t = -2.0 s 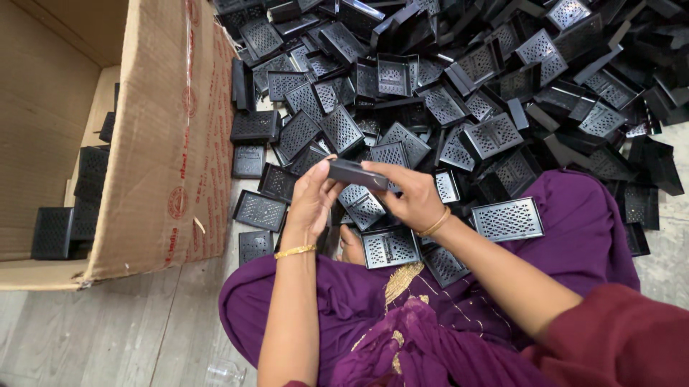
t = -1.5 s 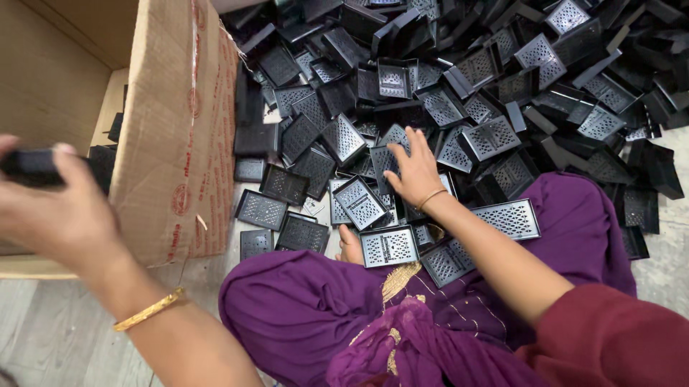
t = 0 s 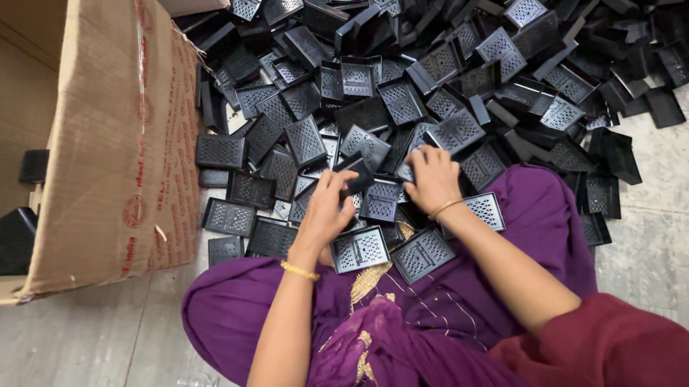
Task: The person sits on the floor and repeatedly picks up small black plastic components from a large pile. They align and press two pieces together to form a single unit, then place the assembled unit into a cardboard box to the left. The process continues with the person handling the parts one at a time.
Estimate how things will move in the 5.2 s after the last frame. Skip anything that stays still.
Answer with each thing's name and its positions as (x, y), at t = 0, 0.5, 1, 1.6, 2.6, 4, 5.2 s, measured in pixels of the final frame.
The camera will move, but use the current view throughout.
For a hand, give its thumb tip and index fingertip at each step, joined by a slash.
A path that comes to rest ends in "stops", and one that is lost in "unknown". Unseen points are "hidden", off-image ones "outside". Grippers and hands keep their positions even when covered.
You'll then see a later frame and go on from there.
black plastic grater case: (353, 174) (351, 207) (360, 197) (366, 205) (359, 196) stops
left hand: (350, 203)/(353, 179) (320, 197)/(326, 183) (345, 213)/(337, 181) (362, 234)/(347, 179) (326, 194)/(330, 178) (352, 215)/(342, 171) (336, 194)/(339, 187)
right hand: (406, 187)/(409, 158) (380, 207)/(356, 204) (366, 220)/(364, 171) (367, 231)/(350, 180) (372, 210)/(363, 175) (369, 229)/(363, 179) (366, 228)/(365, 186)

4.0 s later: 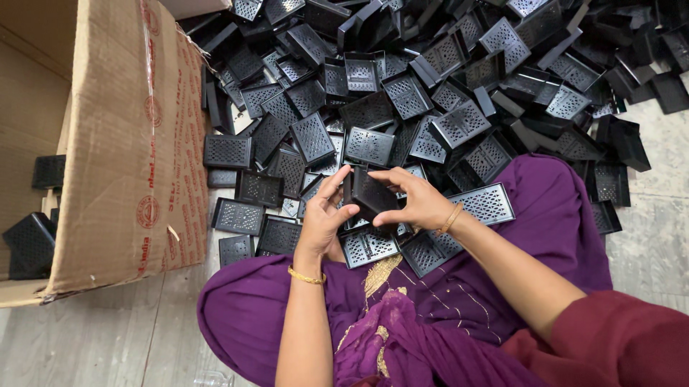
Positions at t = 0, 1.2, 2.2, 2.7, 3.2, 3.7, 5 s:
black plastic grater case: (369, 196) (367, 197) (180, 203) (41, 207) stops
black plastic grater case: hidden hidden (327, 202) (333, 202) (367, 200) (362, 195) (375, 193)
left hand: (360, 211)/(348, 168) (342, 191)/(345, 184) (68, 201)/(56, 186) (310, 188)/(306, 179) (357, 201)/(348, 171) (354, 199)/(343, 165) (367, 215)/(354, 168)
right hand: (377, 225)/(369, 175) (374, 224)/(372, 182) (378, 152)/(367, 136) (369, 161)/(365, 126) (372, 197)/(362, 170) (409, 130)/(422, 118) (388, 228)/(378, 176)

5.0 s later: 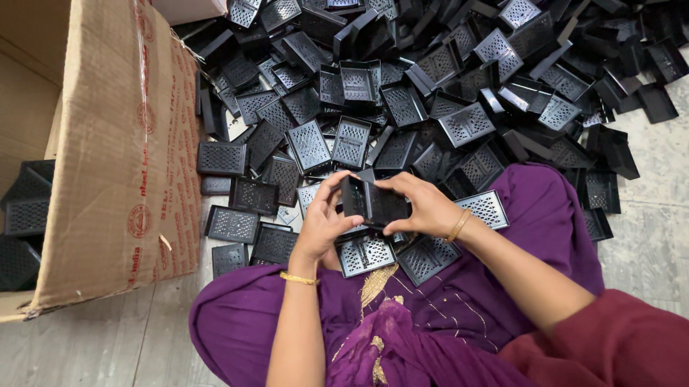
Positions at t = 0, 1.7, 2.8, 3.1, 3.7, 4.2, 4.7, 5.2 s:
black plastic grater case: (371, 201) hidden (36, 214) stops
black plastic grater case: hidden (345, 191) (349, 177) (349, 187) (194, 138) (132, 120) (56, 97) (56, 97)
black plastic grater case: hidden hidden hidden hidden hidden hidden (366, 182) (420, 183)
left hand: (363, 223)/(349, 175) (78, 158)/(41, 144) (342, 187)/(338, 163) (332, 181)/(335, 172) (220, 157)/(158, 143) (203, 159)/(194, 146) (355, 182)/(362, 182) (312, 153)/(305, 140)
right hand: (384, 236)/(374, 183) (360, 202)/(354, 177) (356, 198)/(348, 159) (360, 218)/(352, 172) (375, 195)/(376, 158) (369, 200)/(363, 182) (355, 204)/(364, 147) (415, 176)/(416, 147)

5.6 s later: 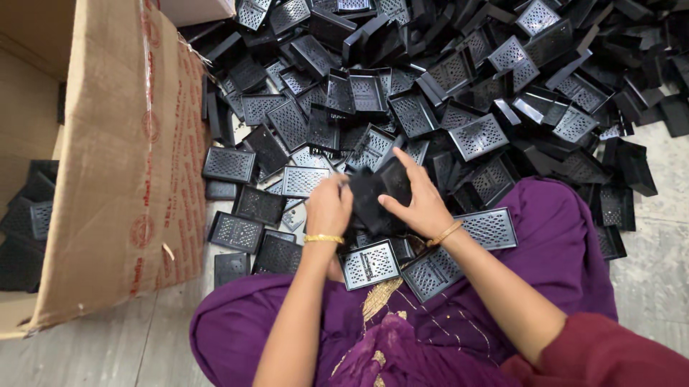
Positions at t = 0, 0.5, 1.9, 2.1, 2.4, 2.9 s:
black plastic grater case: (384, 196) (438, 178) (357, 186) (361, 190) (369, 180) (42, 183)
left hand: (349, 187)/(345, 178) (360, 158)/(360, 150) (330, 180)/(336, 163) (330, 182)/(339, 166) (340, 179)/(333, 164) (38, 194)/(20, 182)
right hand: (385, 200)/(401, 150) (430, 180)/(443, 143) (377, 211)/(373, 179) (383, 212)/(375, 185) (390, 199)/(383, 173) (371, 217)/(358, 200)

